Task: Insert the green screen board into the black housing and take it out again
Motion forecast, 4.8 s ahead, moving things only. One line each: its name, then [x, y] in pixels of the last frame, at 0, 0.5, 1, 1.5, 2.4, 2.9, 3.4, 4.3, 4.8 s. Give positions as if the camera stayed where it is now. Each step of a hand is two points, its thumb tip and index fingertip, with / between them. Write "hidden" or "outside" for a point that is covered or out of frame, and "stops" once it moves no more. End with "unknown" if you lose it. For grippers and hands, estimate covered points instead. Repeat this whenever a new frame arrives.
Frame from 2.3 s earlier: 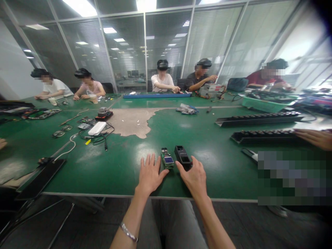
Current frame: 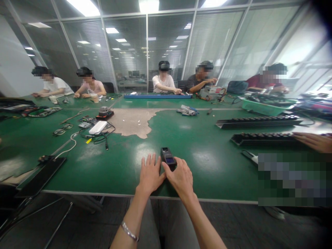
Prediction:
black plastic housing: [168, 158] [175, 149] [186, 159] [186, 159] [170, 152] [168, 157] [167, 158] [168, 157] [185, 153]
right hand: [166, 163]/[174, 158] [175, 153]/[180, 150] [185, 162]/[191, 160] [183, 164]/[193, 159] [168, 155]/[173, 154] [166, 160]/[171, 158] [166, 166]/[176, 158] [166, 160]/[171, 158] [184, 157]/[190, 155]

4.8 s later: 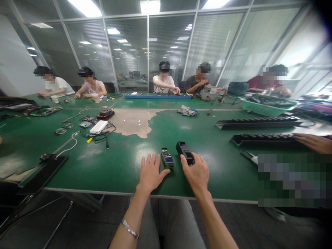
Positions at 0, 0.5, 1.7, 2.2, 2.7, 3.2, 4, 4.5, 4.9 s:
black plastic housing: [185, 153] [185, 158] [180, 152] [167, 154] [166, 156] [167, 157] [167, 156] [184, 150] [185, 157]
right hand: [183, 156]/[190, 154] [182, 162]/[192, 158] [179, 156]/[184, 153] [165, 156]/[172, 154] [165, 161]/[171, 158] [162, 163]/[173, 155] [164, 158]/[169, 157] [182, 154]/[189, 151] [184, 161]/[191, 158]

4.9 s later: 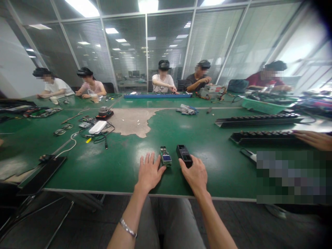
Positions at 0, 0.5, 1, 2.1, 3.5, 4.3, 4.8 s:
black plastic housing: [184, 156] [185, 156] [184, 155] [166, 155] [166, 156] [187, 155] [188, 157]
right hand: [182, 159]/[189, 156] [181, 161]/[193, 155] [183, 159]/[187, 156] [163, 158]/[169, 159] [163, 159]/[168, 158] [185, 159]/[191, 157] [185, 161]/[197, 156]

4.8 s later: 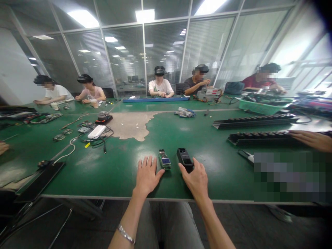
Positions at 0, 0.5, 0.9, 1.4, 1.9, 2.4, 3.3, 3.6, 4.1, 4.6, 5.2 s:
black plastic housing: [185, 159] [184, 159] [171, 153] [163, 157] [164, 160] [164, 160] [181, 156] [184, 159] stops
right hand: [182, 164]/[194, 158] [182, 164]/[188, 161] [169, 155]/[174, 153] [161, 160]/[167, 156] [162, 165]/[168, 160] [161, 165]/[170, 157] [179, 159]/[185, 157] [182, 164]/[188, 160] [182, 165]/[194, 159] [181, 165]/[189, 162] [180, 165]/[188, 164]

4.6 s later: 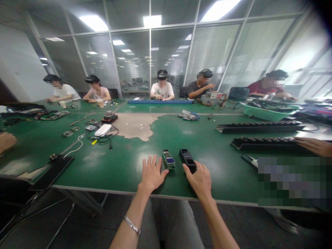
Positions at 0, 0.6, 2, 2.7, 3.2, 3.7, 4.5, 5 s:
black plastic housing: [187, 160] [187, 161] [168, 160] [169, 160] [169, 159] [175, 152] [183, 160] [183, 160]
right hand: [185, 165]/[193, 162] [185, 165]/[192, 165] [166, 166]/[173, 164] [167, 166]/[178, 158] [166, 164]/[174, 161] [173, 155]/[179, 154] [181, 164]/[190, 160] [182, 164]/[190, 160]

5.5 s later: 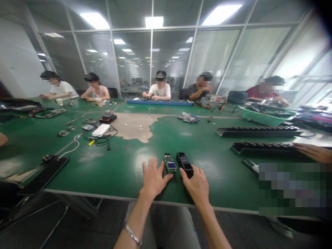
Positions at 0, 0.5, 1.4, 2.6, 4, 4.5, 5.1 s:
black plastic housing: [185, 164] [180, 158] [170, 164] [183, 158] [186, 164] [173, 157] [170, 161]
left hand: [172, 174]/[164, 161] [171, 175]/[162, 162] [160, 172]/[160, 162] [173, 178]/[164, 162] [171, 175]/[166, 164] [170, 176]/[166, 165] [159, 173]/[159, 158]
right hand: [183, 169]/[189, 166] [178, 161]/[183, 160] [168, 169]/[174, 165] [182, 162]/[187, 160] [184, 168]/[190, 165] [172, 160]/[177, 157] [170, 164]/[174, 163]

